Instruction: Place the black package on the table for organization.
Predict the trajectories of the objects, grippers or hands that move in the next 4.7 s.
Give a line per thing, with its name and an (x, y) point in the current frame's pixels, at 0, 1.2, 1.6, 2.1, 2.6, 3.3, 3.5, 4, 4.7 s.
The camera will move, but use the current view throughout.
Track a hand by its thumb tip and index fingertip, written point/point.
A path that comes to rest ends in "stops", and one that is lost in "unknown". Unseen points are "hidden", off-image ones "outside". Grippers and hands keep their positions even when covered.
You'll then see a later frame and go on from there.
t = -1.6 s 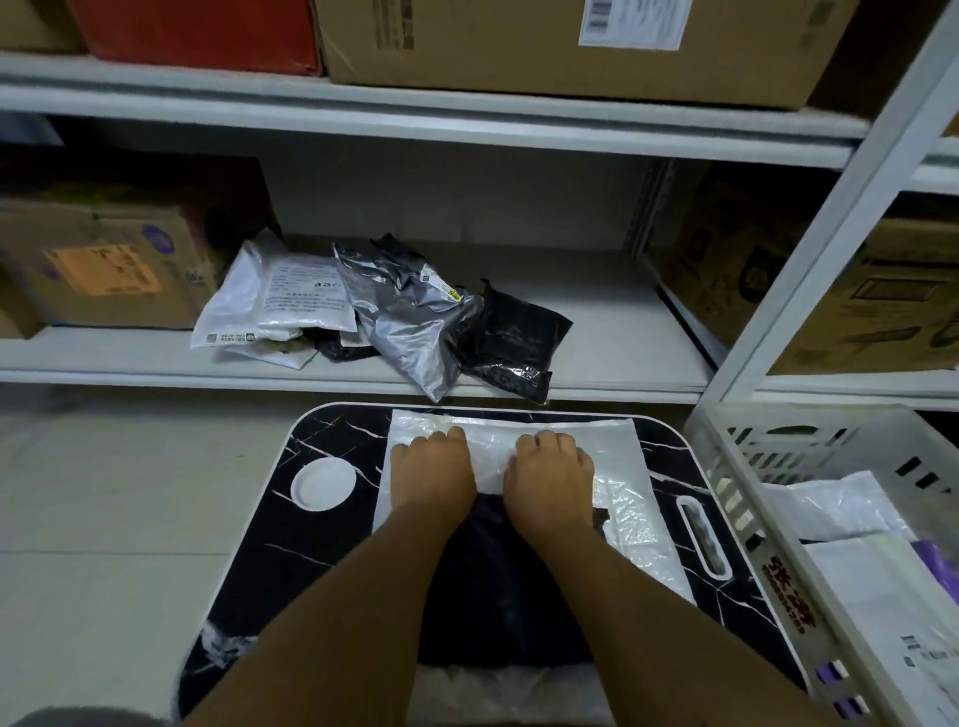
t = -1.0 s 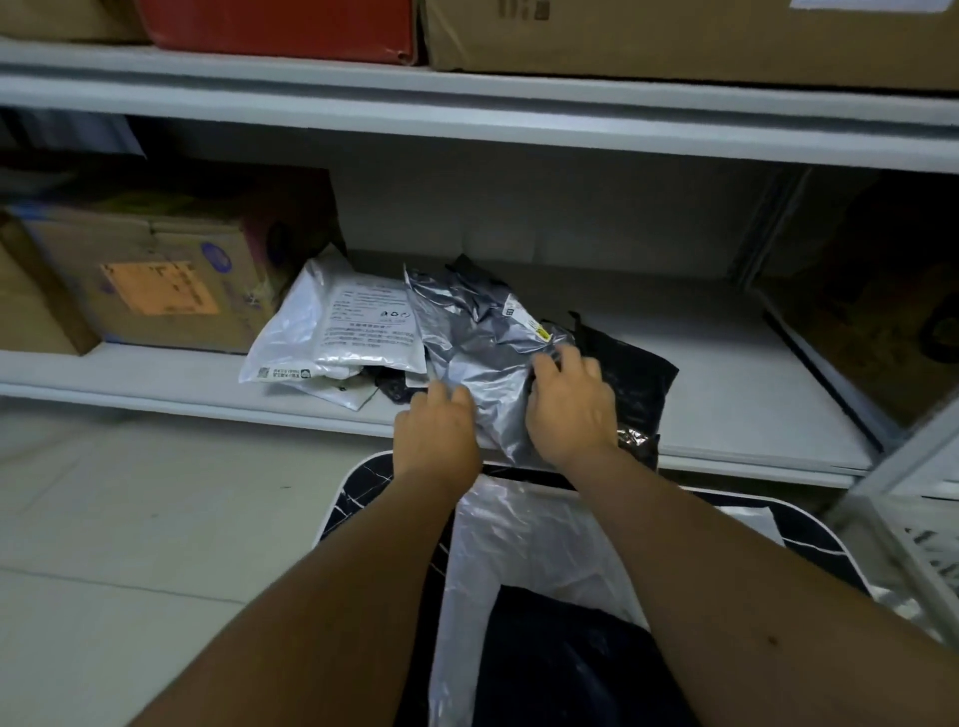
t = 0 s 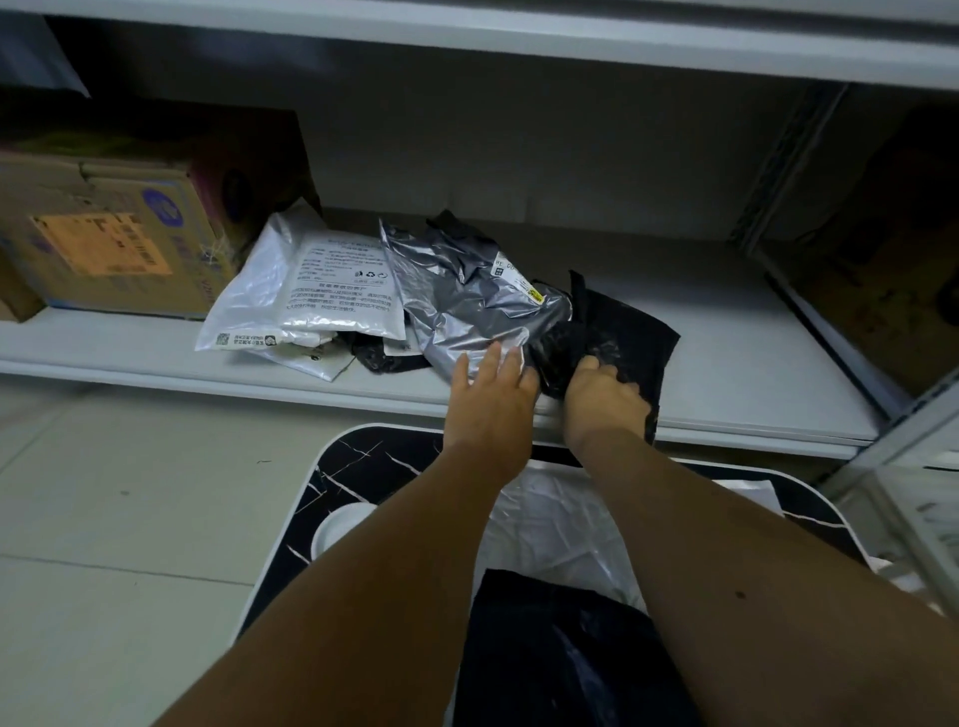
black plastic package: (611, 345) (769, 721) outside outside outside (645, 690) (643, 681) (626, 682) (631, 696)
left hand: (515, 403)/(532, 349) (671, 578)/(641, 635) outside/(564, 713) (502, 710)/(483, 700) (631, 725)/(605, 616) outside/(612, 655) outside/(610, 645) (614, 634)/(604, 558) (556, 613)/(511, 558)
right hand: (588, 408)/(591, 376) outside outside (689, 715)/(705, 628) (652, 726)/(663, 628) outside/(642, 642) outside/(638, 645) (625, 620)/(615, 561) (691, 614)/(710, 594)

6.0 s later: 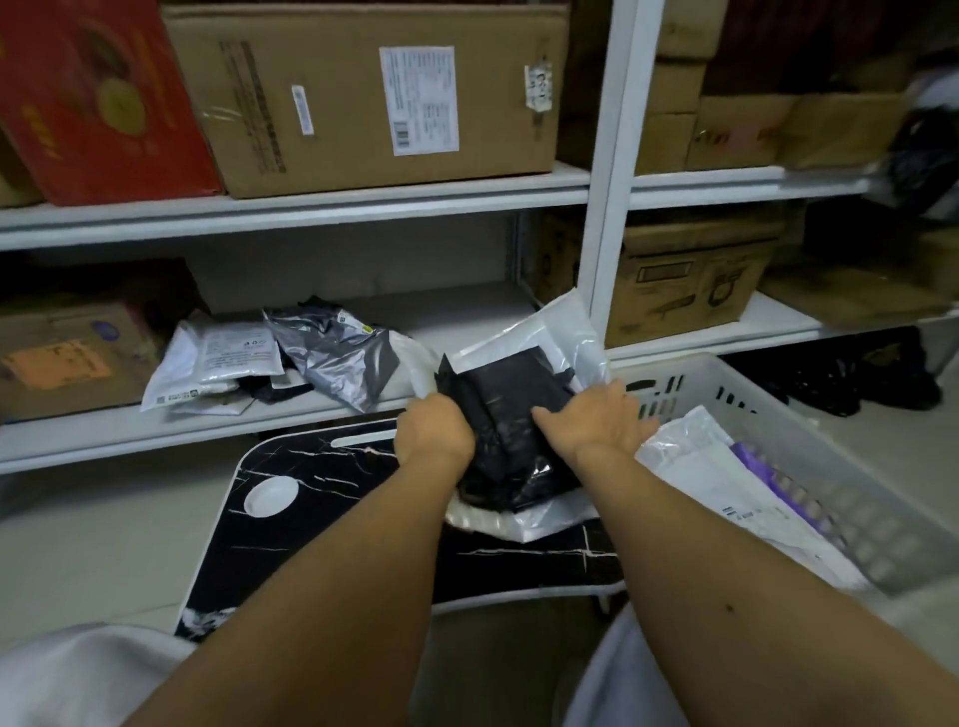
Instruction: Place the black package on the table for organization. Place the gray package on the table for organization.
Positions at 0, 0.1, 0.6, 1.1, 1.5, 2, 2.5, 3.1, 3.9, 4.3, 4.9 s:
black plastic package: (509, 420) (549, 410) (715, 419) (737, 506) (725, 538) (715, 552) (713, 556) (720, 505) stops
large white bubble mailer stack: (551, 342) (588, 329) (741, 351) (737, 443) (753, 466) (730, 482) (724, 485) (737, 457) stops
left hand: (442, 421)/(435, 414) (486, 405)/(482, 402) (663, 417)/(661, 424) (697, 508)/(684, 513) (704, 531)/(691, 478) (688, 572)/(679, 497) (684, 569)/(677, 499) (690, 477)/(683, 436) (424, 420)/(421, 421) (340, 415)/(343, 412) (316, 423)/(316, 420)
right hand: (538, 402)/(595, 395) (575, 396)/(637, 382) (754, 419)/(796, 398) (794, 505)/(809, 487) (706, 497)/(748, 478) (693, 521)/(740, 497) (689, 525)/(737, 501) (703, 449)/(721, 456) (484, 422)/(486, 419) (373, 415)/(383, 405) (355, 408)/(371, 381)

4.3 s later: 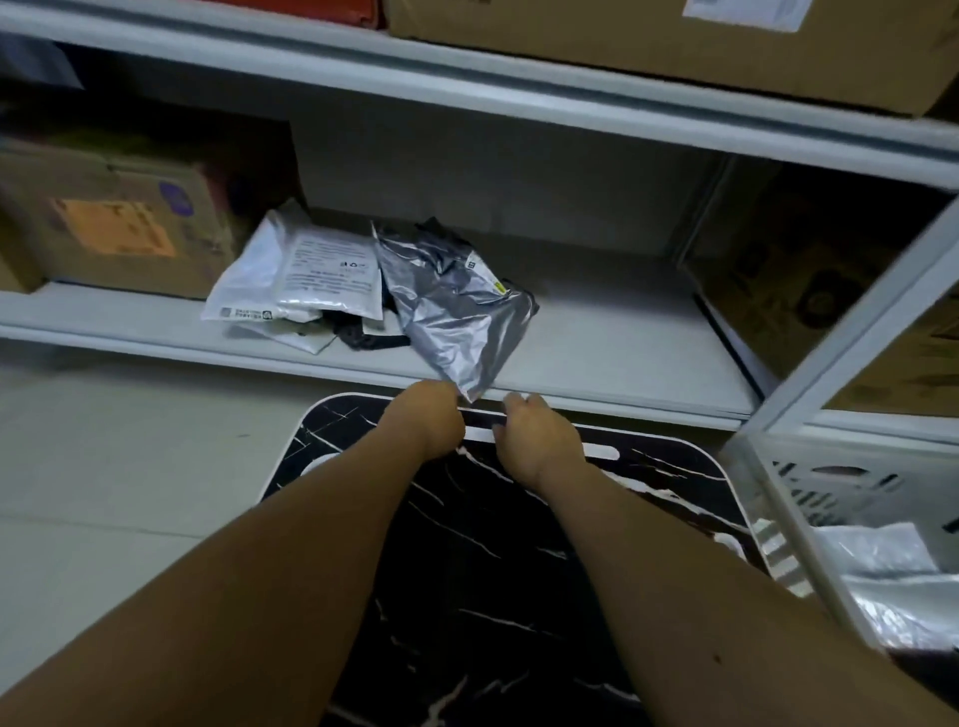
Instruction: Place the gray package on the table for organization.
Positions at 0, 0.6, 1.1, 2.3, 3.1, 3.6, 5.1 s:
gray plastic package: (454, 310) (461, 303) (491, 317) (526, 528) (523, 490) (515, 508) (517, 539)
left hand: (451, 409)/(452, 400) (413, 402)/(412, 395) (441, 406)/(439, 376) (460, 620)/(438, 586) (528, 593)/(516, 525) (498, 534)/(475, 503) (542, 531)/(536, 480)
right hand: (495, 423)/(508, 408) (463, 392)/(492, 361) (551, 391)/(558, 385) (558, 582)/(558, 573) (524, 578)/(531, 536) (564, 548)/(570, 530) (545, 533)/(554, 491)

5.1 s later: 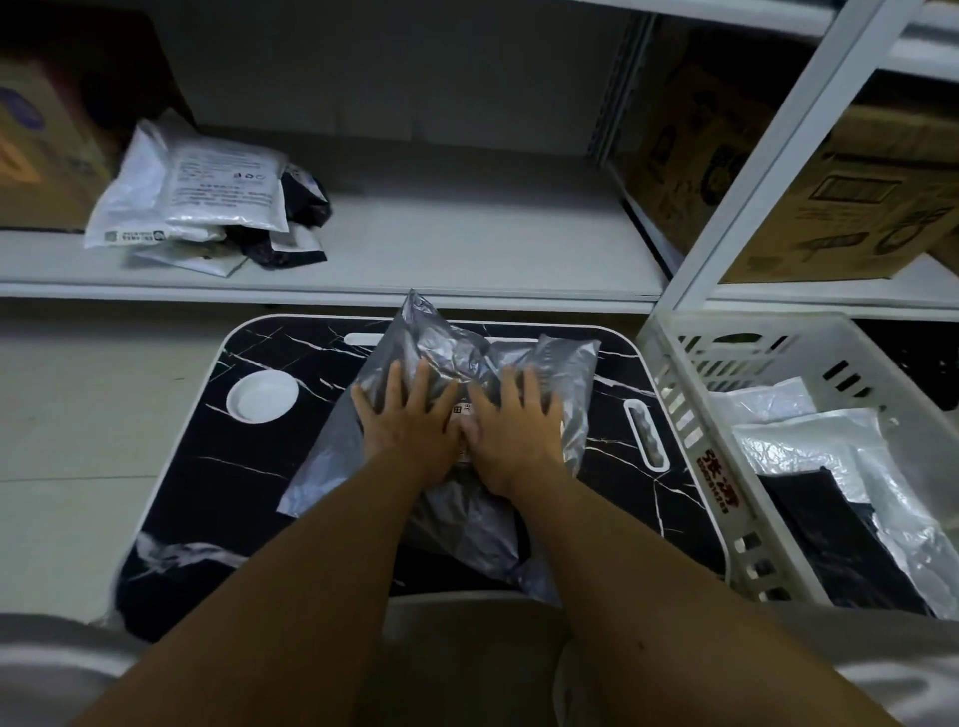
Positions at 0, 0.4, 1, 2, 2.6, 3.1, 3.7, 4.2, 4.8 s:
gray plastic package: (457, 435) (453, 442) (454, 445) (457, 462) (461, 439) (458, 445) (458, 446) (464, 463) (460, 469)
left hand: (462, 410)/(456, 369) (460, 418)/(443, 372) (432, 388)/(413, 384) (439, 380)/(404, 350) (452, 467)/(430, 424) (475, 494)/(419, 432) (465, 443)/(450, 398) (469, 398)/(452, 353) (452, 389)/(412, 351)
right hand: (464, 410)/(473, 376) (463, 422)/(481, 384) (483, 408)/(505, 395) (483, 386)/(515, 356) (465, 461)/(492, 424) (480, 492)/(496, 447) (472, 449)/(494, 407) (468, 400)/(488, 362) (468, 406)/(491, 371)

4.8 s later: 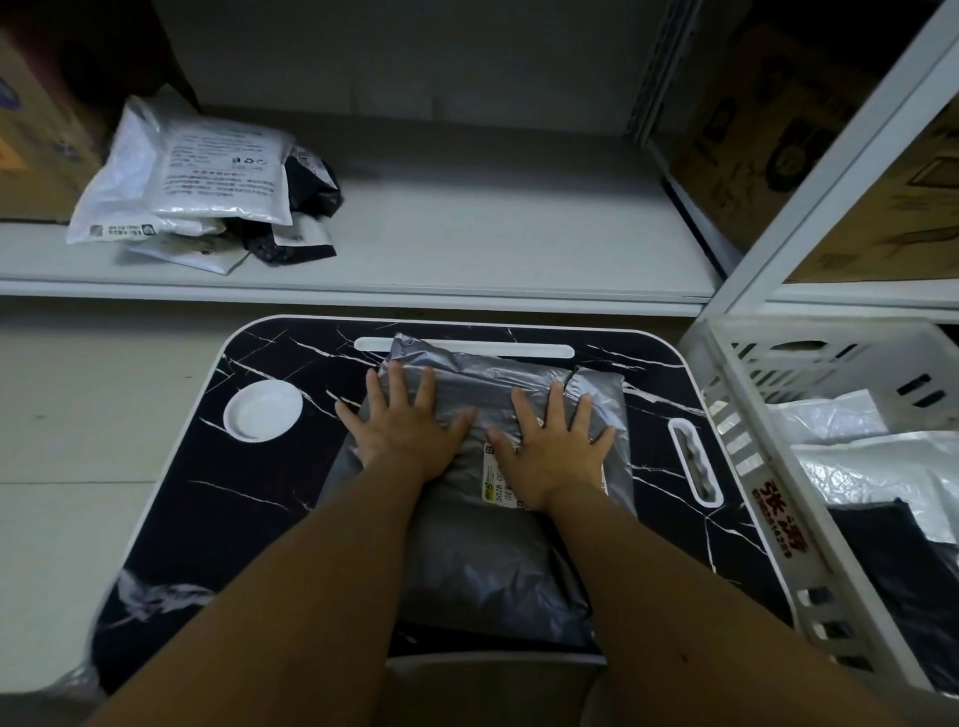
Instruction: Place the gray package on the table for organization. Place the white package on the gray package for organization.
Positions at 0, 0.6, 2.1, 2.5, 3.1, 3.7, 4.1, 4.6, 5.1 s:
small white printed package: (222, 172) (222, 172) (204, 168) (221, 162) (465, 418) (476, 454) (475, 467) (477, 468) (477, 476)
left hand: (473, 405)/(429, 360) (474, 435)/(457, 390) (256, 300)/(266, 293) (245, 284)/(259, 283) (410, 453)/(416, 435) (494, 522)/(473, 439) (484, 525)/(472, 464) (480, 473)/(474, 416) (479, 446)/(472, 411)
right hand: (491, 426)/(517, 383) (487, 430)/(518, 397) (283, 221)/(258, 203) (309, 199)/(278, 159) (540, 445)/(540, 428) (482, 492)/(491, 437) (476, 522)/(486, 463) (477, 466)/(476, 415) (481, 437)/(476, 414)

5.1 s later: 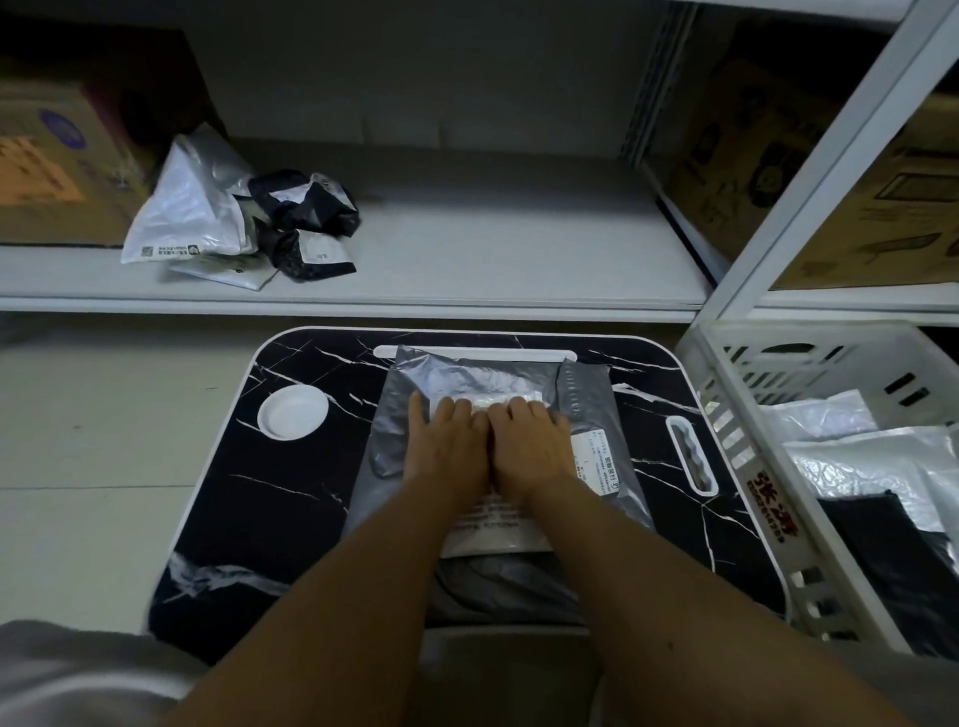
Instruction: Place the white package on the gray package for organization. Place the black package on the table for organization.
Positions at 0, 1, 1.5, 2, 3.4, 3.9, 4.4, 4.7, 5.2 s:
gray plastic package: (494, 480) (490, 472) (497, 473) (629, 396) (835, 487) (822, 488) (809, 489) (827, 488) (905, 538)
small white printed package: (490, 468) (497, 470) (503, 476) (691, 407) (836, 456) (803, 454) (785, 460) (796, 455) (882, 488)
left hand: (491, 441)/(484, 409) (402, 463)/(354, 445) (397, 468)/(365, 460) (556, 384)/(539, 368) (792, 466)/(768, 444) (837, 558)/(803, 453) (812, 556)/(781, 465) (829, 549)/(793, 460) (903, 469)/(882, 401)
right hand: (493, 433)/(487, 412) (579, 450)/(610, 423) (624, 481)/(638, 475) (863, 388)/(854, 383) (877, 444)/(913, 418) (809, 475)/(852, 449) (793, 478)/(833, 459) (813, 469)/(848, 455) (906, 420)/(923, 422)

